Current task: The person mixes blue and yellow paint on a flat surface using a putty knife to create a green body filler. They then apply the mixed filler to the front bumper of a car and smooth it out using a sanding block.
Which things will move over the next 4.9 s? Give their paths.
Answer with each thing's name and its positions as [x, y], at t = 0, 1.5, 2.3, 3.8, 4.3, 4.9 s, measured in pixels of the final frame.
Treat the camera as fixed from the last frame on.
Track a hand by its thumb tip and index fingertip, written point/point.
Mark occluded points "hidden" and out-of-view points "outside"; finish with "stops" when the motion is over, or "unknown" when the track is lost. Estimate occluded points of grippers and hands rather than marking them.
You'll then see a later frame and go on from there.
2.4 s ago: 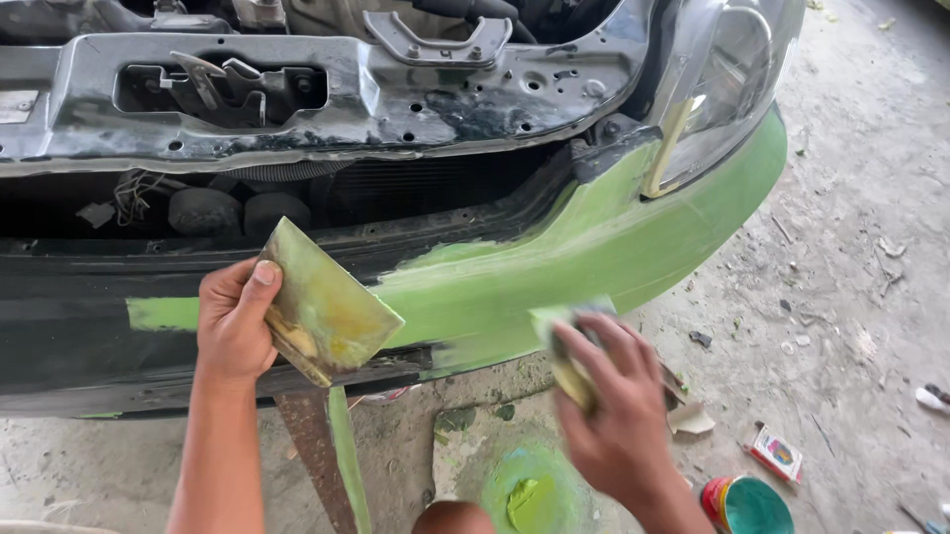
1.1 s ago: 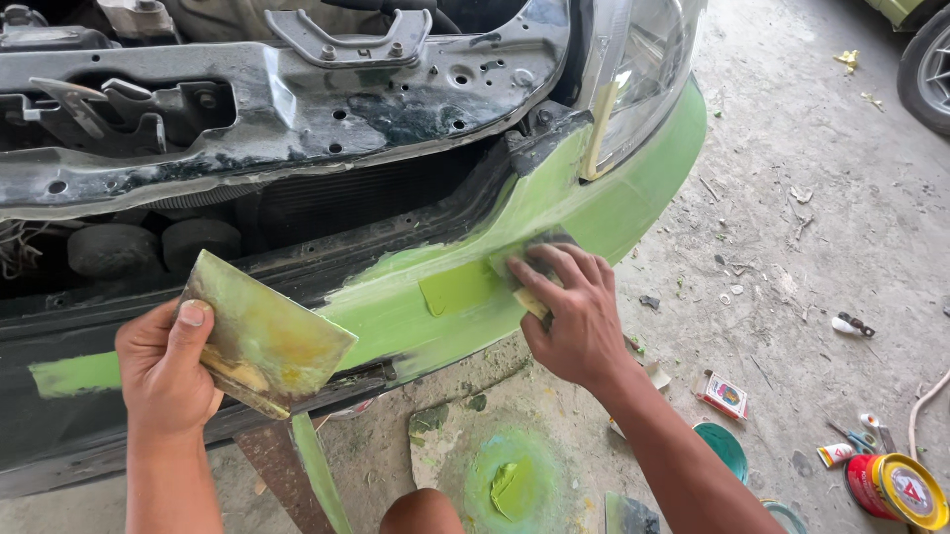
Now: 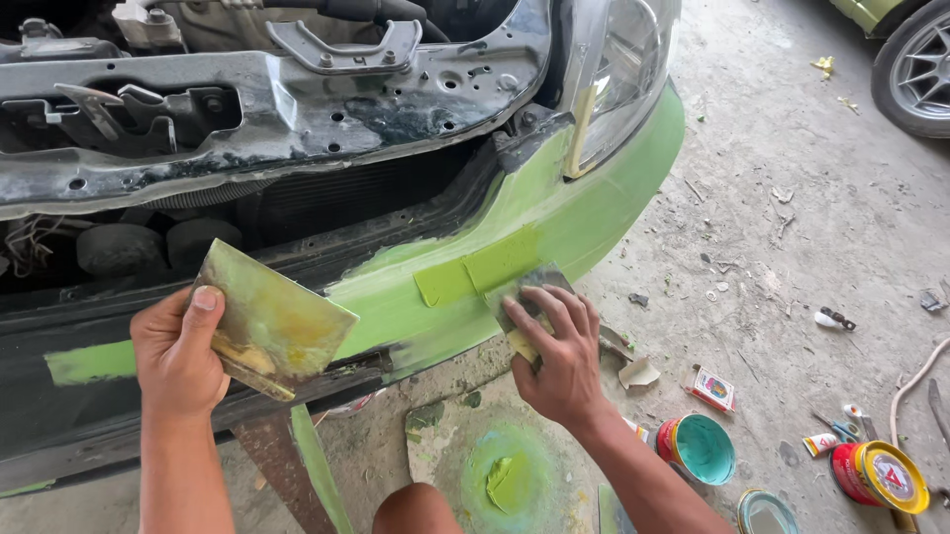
wide stained metal putty knife: [273, 322] [271, 317] [279, 313] [274, 309] [272, 307] [350, 385]
small putty knife with yellow taped grip: [531, 309] [551, 285] [495, 288] [488, 329] [466, 352] [617, 445]
left hand: [208, 292]/[223, 327] [209, 290]/[231, 300] [213, 295]/[233, 303] [212, 288]/[238, 296] [207, 286]/[233, 294] [331, 397]/[308, 354]
right hand: [519, 350]/[504, 300] [543, 326]/[533, 279] [496, 330]/[472, 285] [465, 374]/[466, 327] [439, 385]/[445, 343] [658, 452]/[607, 399]

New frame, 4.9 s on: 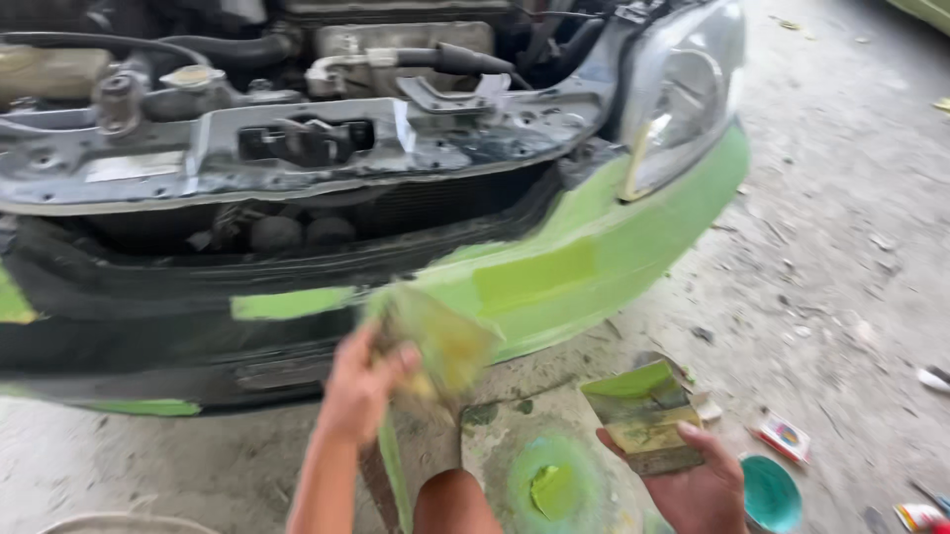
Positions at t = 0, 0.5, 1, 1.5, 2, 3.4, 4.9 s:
wide stained metal putty knife: [430, 344] [609, 468] [639, 475] [691, 507] [797, 512] [760, 516] [691, 509]
small putty knife with yellow taped grip: [644, 415] [689, 457] [808, 513] [877, 468] [855, 516] [779, 468] [813, 482]
left hand: [417, 347]/[401, 318] [604, 459]/[611, 429] [624, 458]/[628, 425] [666, 499]/[646, 444] [777, 507]/[753, 451] outside/[731, 486] [680, 507]/[659, 459]
right hand: [679, 421]/[640, 379] [725, 498]/[680, 464] outside/[846, 495] outside/[898, 482] outside [808, 478]/[789, 480] [887, 517]/[856, 530]

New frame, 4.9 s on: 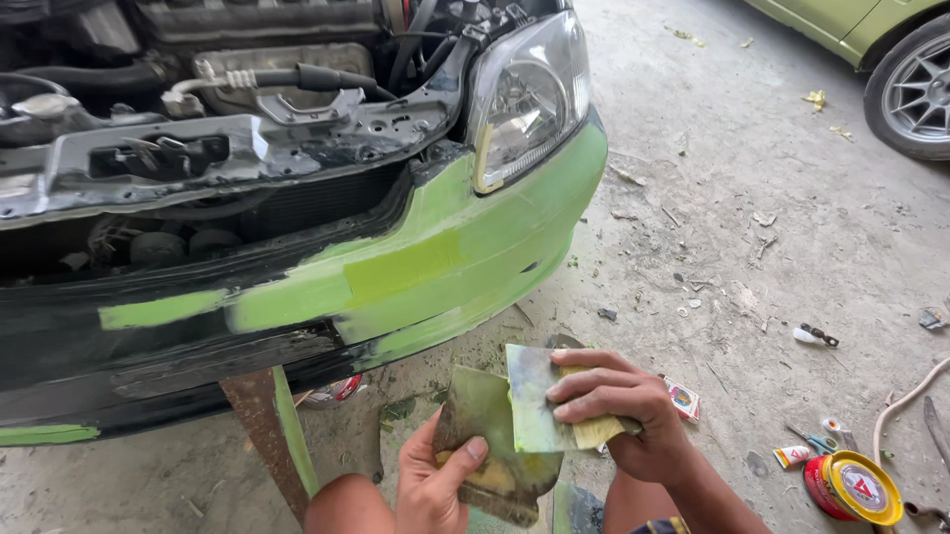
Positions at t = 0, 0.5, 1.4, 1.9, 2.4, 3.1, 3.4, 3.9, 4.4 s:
wide stained metal putty knife: [497, 445] [434, 413] outside stops
small putty knife with yellow taped grip: [561, 400] [535, 386] [529, 508] stops
long rusty saw blade: [273, 433] [273, 433] [273, 433] [273, 433] [273, 433] [273, 433] [273, 433] [278, 489] outside
small rusty metal scraper: [574, 352] [574, 352] [574, 352] [574, 352] [574, 352] [574, 352] [574, 352] [574, 352] [544, 352]
left hand: [482, 443]/[474, 407] [419, 426]/[424, 409] outside outside outside outside outside unknown
right hand: [578, 410]/[561, 424] [544, 387]/[535, 383] [536, 504]/[544, 503] [531, 516]/[529, 494] outside outside outside [587, 417]/[587, 413] [542, 365]/[545, 363]

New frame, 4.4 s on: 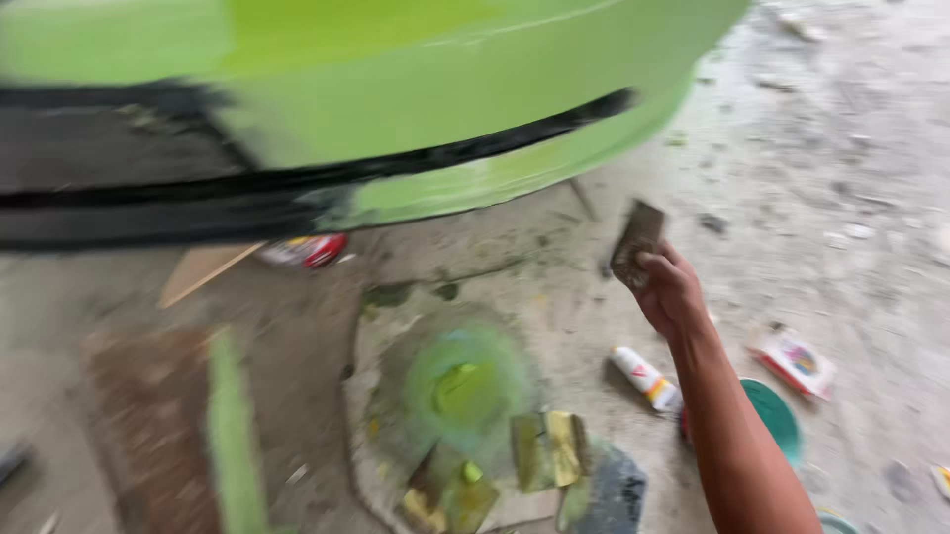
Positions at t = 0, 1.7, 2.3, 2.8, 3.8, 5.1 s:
long rusty saw blade: [175, 445] [327, 416] [123, 226] outside outside outside
left hand: [259, 509]/[258, 483] [292, 478]/[287, 471] [218, 256]/[233, 243] [253, 35]/outside [269, 15]/outside [280, 13]/outside

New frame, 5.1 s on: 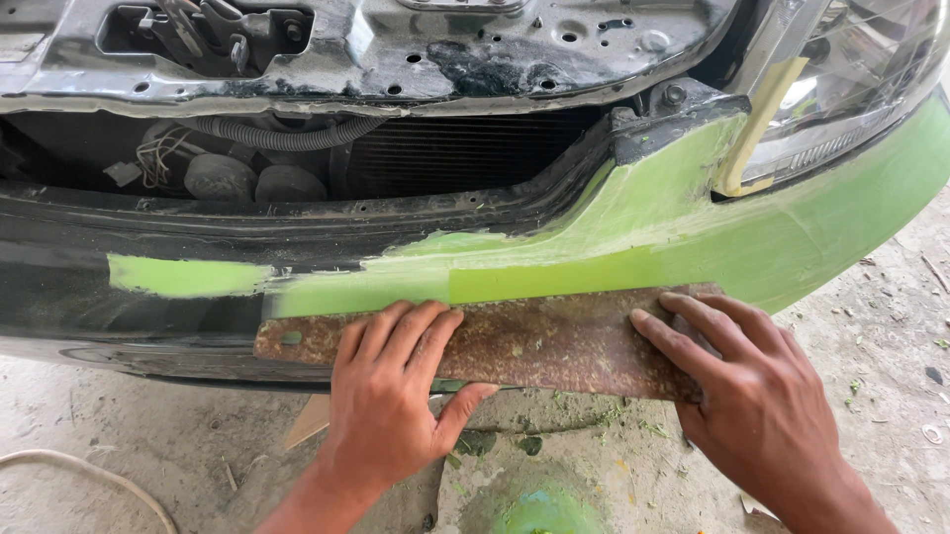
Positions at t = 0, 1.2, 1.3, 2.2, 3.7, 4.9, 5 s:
long rusty saw blade: [502, 343] [498, 314] [496, 313] [507, 352] [498, 313] [494, 320] [497, 325]
left hand: [491, 384]/[457, 315] [480, 355]/[448, 290] [481, 355]/[448, 288] [495, 399]/[461, 333] [451, 351]/[450, 299] [460, 356]/[433, 297] [462, 364]/[435, 304]
right hand: [690, 386]/[636, 314] [673, 360]/[622, 292] [672, 359]/[622, 292] [689, 405]/[640, 335] [684, 361]/[633, 304] [694, 350]/[632, 292] [700, 357]/[635, 299]

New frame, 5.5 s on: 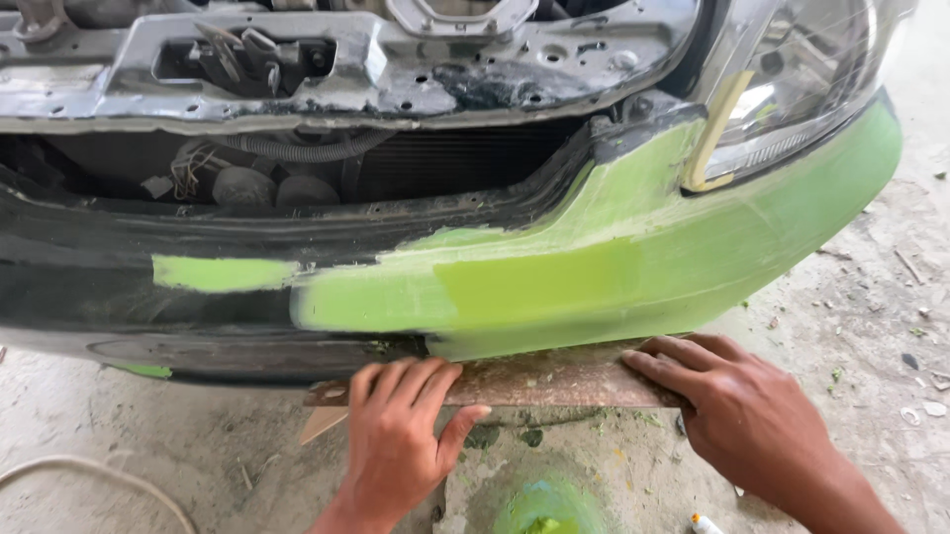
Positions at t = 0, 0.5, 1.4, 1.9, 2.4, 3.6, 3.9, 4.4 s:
long rusty saw blade: [512, 380] [489, 291] [491, 315] [503, 344] [505, 319] [482, 305] [483, 333] [485, 335]
left hand: [482, 404]/[456, 364] [455, 327]/[432, 276] [451, 347]/[429, 286] [466, 381]/[438, 324] [476, 360]/[449, 296] [459, 338]/[434, 283] [454, 364]/[432, 304] [451, 374]/[426, 311]
right hand: [693, 401]/[626, 342] [655, 329]/[603, 266] [651, 365]/[597, 296] [645, 371]/[607, 336] [677, 362]/[626, 293] [654, 348]/[597, 281] [649, 388]/[599, 308] [651, 388]/[604, 312]

